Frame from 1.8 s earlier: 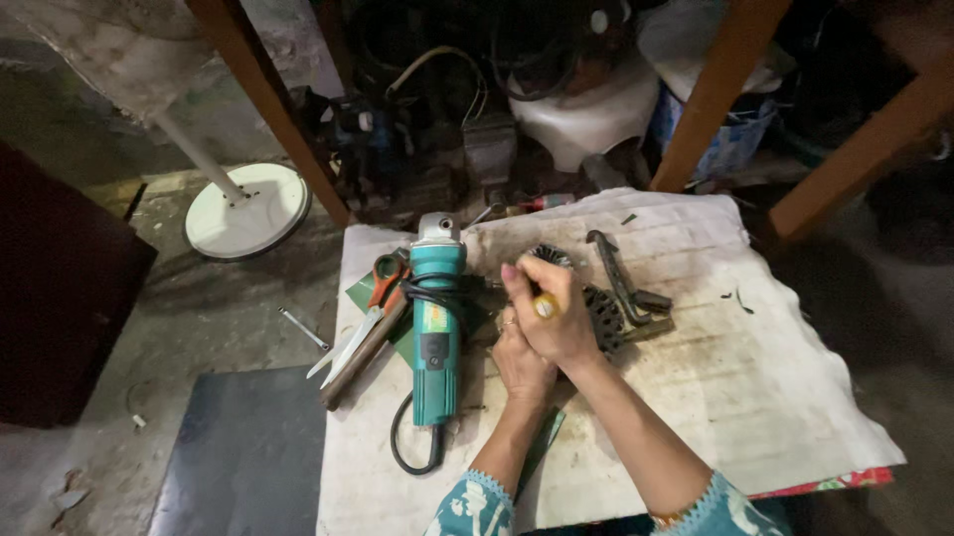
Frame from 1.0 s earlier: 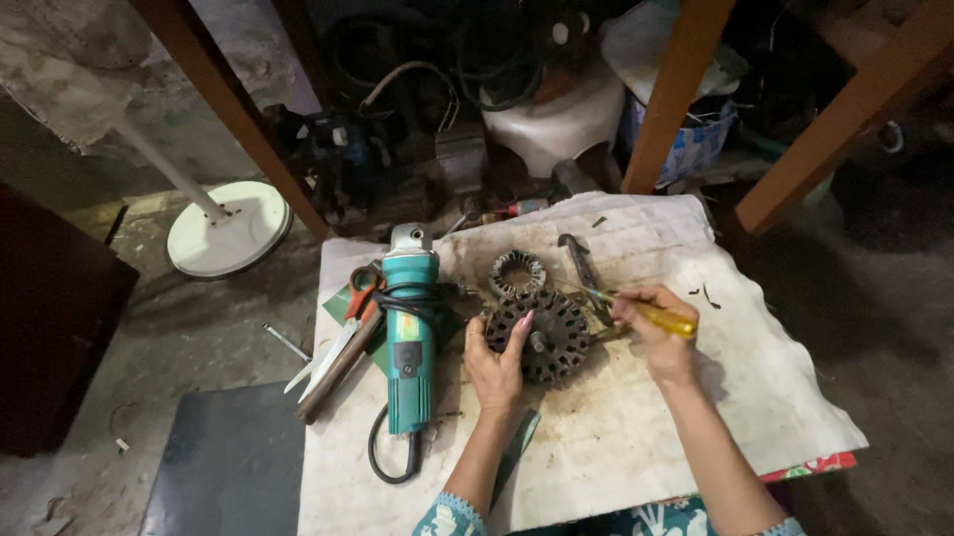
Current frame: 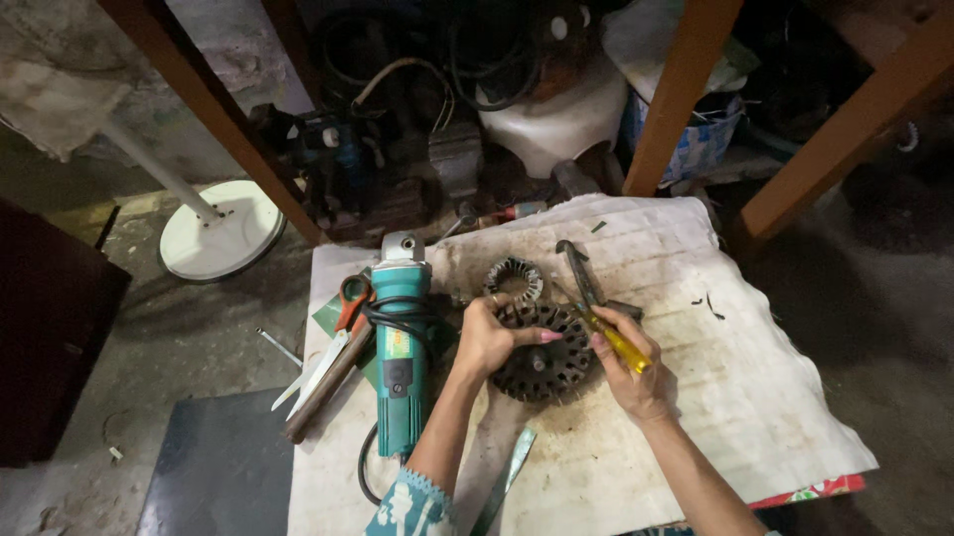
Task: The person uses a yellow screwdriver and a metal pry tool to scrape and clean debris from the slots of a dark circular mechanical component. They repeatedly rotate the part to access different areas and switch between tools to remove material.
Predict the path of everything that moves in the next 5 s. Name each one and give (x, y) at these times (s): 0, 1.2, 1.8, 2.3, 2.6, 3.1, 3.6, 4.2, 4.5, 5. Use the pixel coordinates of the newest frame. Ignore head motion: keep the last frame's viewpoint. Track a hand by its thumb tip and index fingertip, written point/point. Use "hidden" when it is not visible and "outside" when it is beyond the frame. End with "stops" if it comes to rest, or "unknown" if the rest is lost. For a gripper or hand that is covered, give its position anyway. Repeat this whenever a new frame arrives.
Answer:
yellow-handled screwdriver: (604, 329) (601, 379) (589, 399) (628, 389) (620, 391) (616, 390) (596, 364) (603, 367) (604, 364) (603, 375)
dark slotted circular stator with shaft: (540, 354) (539, 327) (535, 327) (529, 325) (528, 323) (532, 327) (535, 332) (538, 328) stops
left hand: (550, 335)/(532, 304) (542, 345)/(513, 317) (542, 337)/(509, 320) (537, 337)/(505, 319) (536, 336)/(507, 322) (542, 336)/(510, 324) (545, 343)/(516, 326) stops
right hand: (595, 333)/(598, 310) (610, 394)/(584, 349) (586, 434)/(606, 388) (660, 425)/(658, 401) (644, 423)/(649, 400) (644, 419)/(644, 400) (625, 386)/(624, 368) (626, 388)/(611, 361) (619, 384)/(614, 367) (625, 398)/(614, 366)

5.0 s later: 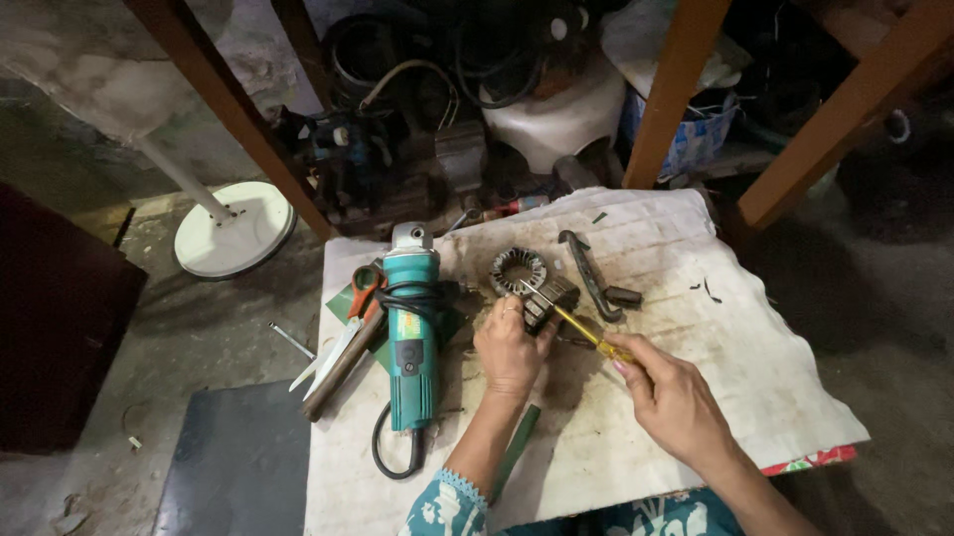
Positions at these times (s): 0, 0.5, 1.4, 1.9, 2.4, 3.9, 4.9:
yellow-handled screwdriver: (601, 344) (601, 333) (606, 330) (605, 336) (612, 319) (619, 284) (606, 274)
dark slotted circular stator with shaft: (546, 305) (543, 302) (543, 305) (530, 311) (539, 319) (567, 338) (568, 333)
left hand: (554, 323)/(524, 305) (556, 321)/(525, 302) (554, 318)/(522, 307) (545, 334)/(529, 320) (555, 341)/(537, 331) (575, 318)/(526, 317) (575, 315)/(530, 309)
right hand: (621, 364)/(611, 336) (627, 342)/(606, 317) (628, 339)/(616, 327) (625, 353)/(610, 325) (621, 340)/(617, 308) (624, 236)/(609, 267) (626, 213)/(619, 249)

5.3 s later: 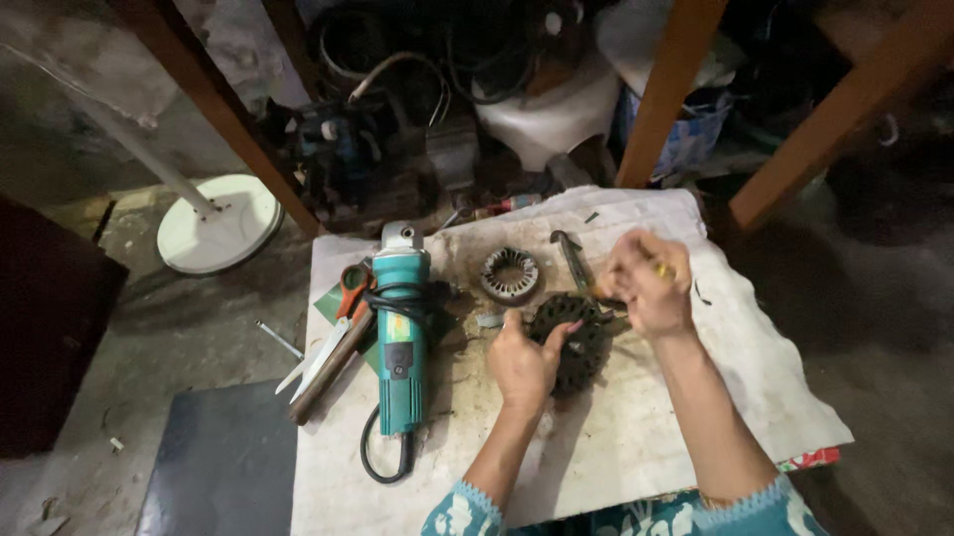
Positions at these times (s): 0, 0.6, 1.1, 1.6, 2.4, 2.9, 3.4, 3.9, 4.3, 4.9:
yellow-handled screwdriver: (619, 287) (621, 375) (587, 357) (536, 410) (573, 349) (556, 317) (549, 306) (577, 348) (562, 401) (714, 341)
dark slotted circular stator with shaft: (566, 342) (541, 360) (540, 362) (540, 344) (536, 362) stops
left hand: (570, 320)/(525, 316) (533, 348)/(509, 348) (531, 347)/(503, 346) (529, 353)/(501, 360) (532, 345)/(503, 352) (530, 346)/(492, 345) (534, 344)/(492, 345) (535, 346)/(494, 342) (515, 336)/(496, 336) (511, 335)/(493, 333)
right hand: (623, 240)/(617, 263) (704, 320)/(689, 326) (653, 334)/(637, 344) (504, 419)/(522, 416) (569, 333)/(556, 342) (531, 287)/(542, 320) (532, 282)/(544, 319) (542, 332)/(560, 341) (517, 482)/(550, 479) (832, 342)/(795, 363)

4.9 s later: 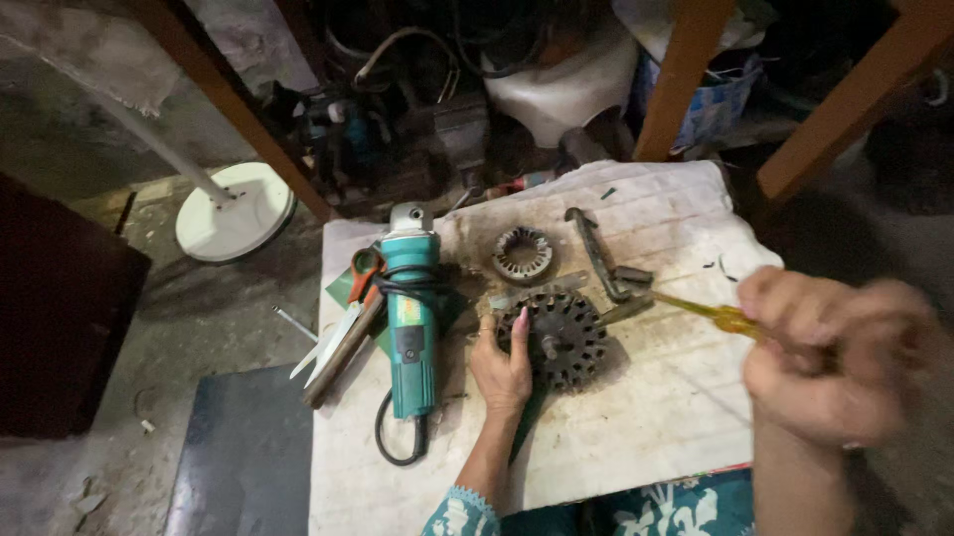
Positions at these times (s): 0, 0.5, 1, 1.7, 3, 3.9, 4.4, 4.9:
yellow-handled screwdriver: (727, 319) (656, 305) (670, 306) (669, 330) (634, 377) stops
dark slotted circular stator with shaft: (552, 339) (555, 341) (559, 345) (535, 302) (531, 300) stops
hooked metal pry tool: (595, 253) (595, 253) (595, 253) (595, 253) (580, 237) (499, 265) (472, 226) (496, 258)
left hand: (522, 317)/(503, 315) (526, 317)/(509, 311) (554, 333)/(547, 305) (541, 323)/(516, 301) (546, 323)/(524, 297) stops
right hand: (869, 320)/(825, 344) (778, 280)/(726, 314) (746, 253)/(716, 273) (675, 337)/(673, 320) (597, 268)/(599, 260) (574, 280)/(559, 254) (567, 250)/(558, 225) (580, 276)/(568, 256)

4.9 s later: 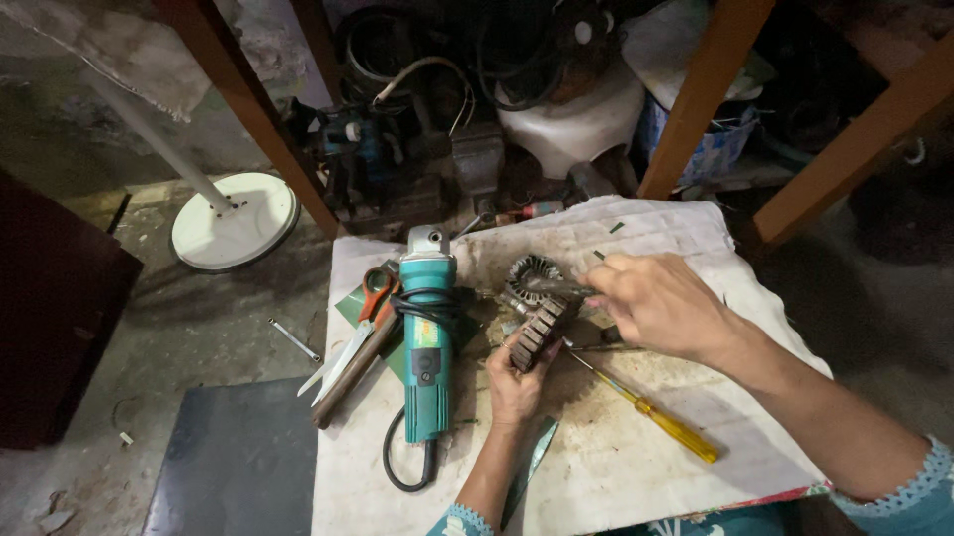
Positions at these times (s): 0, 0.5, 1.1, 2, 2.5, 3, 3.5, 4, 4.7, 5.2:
dark slotted circular stator with shaft: (543, 329) (547, 326) (545, 323) (545, 331) (544, 324) (551, 322) (548, 319) (555, 321) (562, 337) (569, 331)
hooked metal pry tool: (578, 289) (568, 218) (573, 267) (581, 276) (651, 253) (652, 304) (637, 312) (628, 287) (590, 312) (580, 229)
right hand: (602, 303)/(591, 283) (617, 247)/(611, 224) (600, 286)/(595, 266) (610, 300)/(584, 285) (662, 271)/(671, 244) (658, 319)/(666, 301) (644, 332)/(652, 323) (642, 307)/(647, 287) (593, 321)/(595, 308) (612, 263)/(616, 235)

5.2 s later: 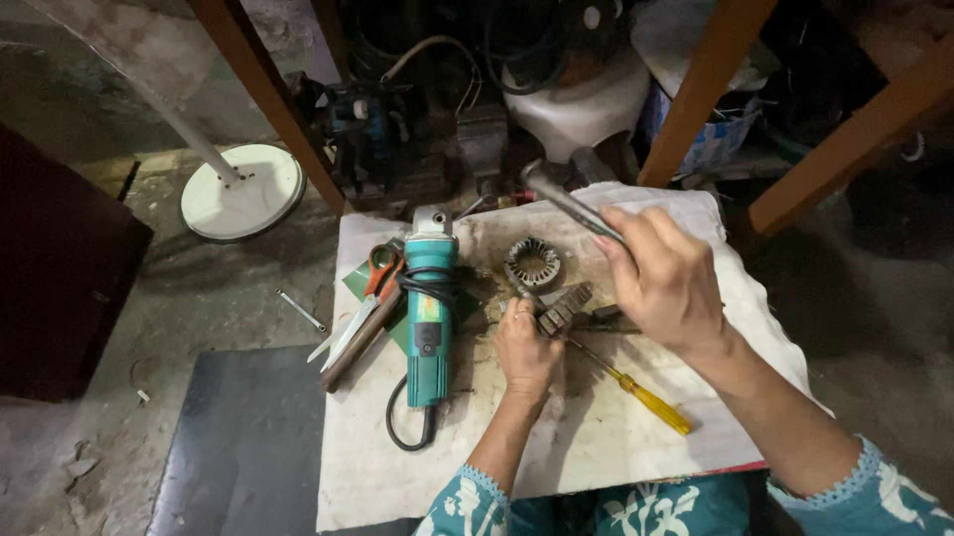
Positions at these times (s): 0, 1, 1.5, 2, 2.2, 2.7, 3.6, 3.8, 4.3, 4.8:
dark slotted circular stator with shaft: (563, 310) (548, 305) (549, 319) (566, 331) (575, 339) (581, 344) (564, 324) (567, 314) (566, 327) (563, 325)
hooked metal pry tool: (581, 213) (581, 265) (571, 301) (594, 279) (612, 283) (625, 310) (604, 306) (605, 289) (594, 296) (595, 301)
left hand: (560, 330)/(535, 304) (548, 323)/(527, 305) (553, 332)/(531, 311) (555, 360)/(537, 328) (562, 374)/(549, 341) (571, 375)/(556, 344) (556, 349)/(546, 321) (554, 345)/(542, 313) (556, 354)/(541, 312) (557, 349)/(544, 320)
right hand: (608, 246)/(613, 220) (600, 280)/(601, 264) (577, 309)/(583, 295) (609, 292)/(608, 276) (633, 297)/(632, 275) (638, 318)/(636, 297) (619, 319)/(621, 306) (612, 297)/(615, 284) (606, 306)/(613, 295) (609, 313)/(631, 309)

